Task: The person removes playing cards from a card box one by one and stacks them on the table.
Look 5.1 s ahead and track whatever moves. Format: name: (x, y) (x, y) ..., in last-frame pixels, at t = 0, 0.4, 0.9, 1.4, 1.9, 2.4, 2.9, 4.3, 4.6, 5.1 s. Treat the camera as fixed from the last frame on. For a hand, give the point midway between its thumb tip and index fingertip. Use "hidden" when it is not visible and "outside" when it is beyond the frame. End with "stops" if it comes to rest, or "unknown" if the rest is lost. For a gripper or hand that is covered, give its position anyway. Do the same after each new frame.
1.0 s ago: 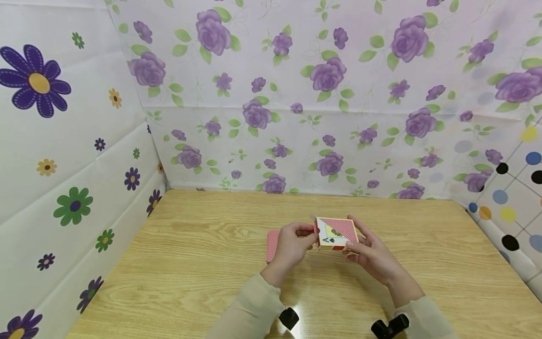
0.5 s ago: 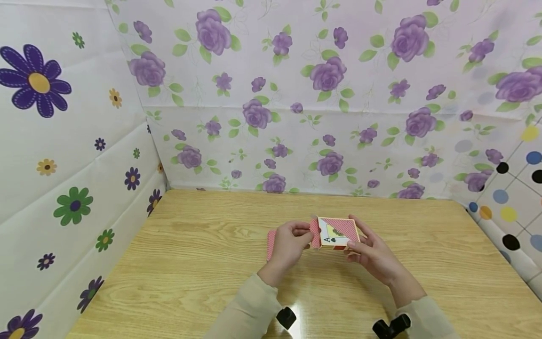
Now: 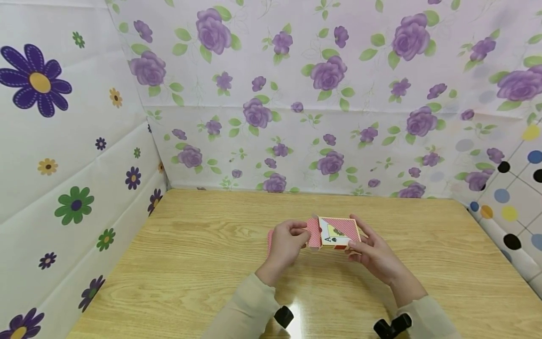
red-backed playing card: (314, 233) (313, 231) (313, 231) (312, 230) (311, 229) (309, 229) (307, 228) (292, 226) (290, 227) (287, 229)
left hand: (305, 228) (303, 226) (300, 224) (299, 224) (295, 221) (293, 219) (289, 216) (276, 208) stops

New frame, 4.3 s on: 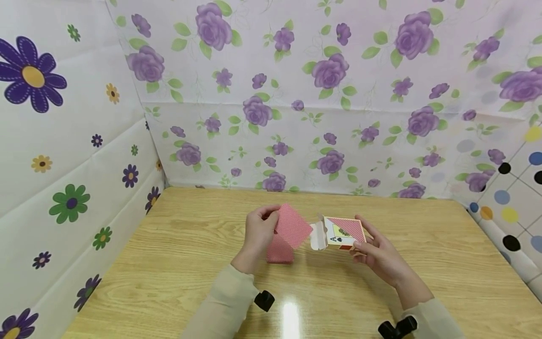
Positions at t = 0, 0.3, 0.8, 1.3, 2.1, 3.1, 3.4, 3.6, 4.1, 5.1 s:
red-backed playing card: (292, 226) (290, 227) (287, 229) (279, 230) (276, 233) (280, 240) (280, 241) stops
left hand: (276, 207) (274, 208) (273, 210) (268, 211) (267, 214) (273, 219) (275, 221) (277, 223) stops

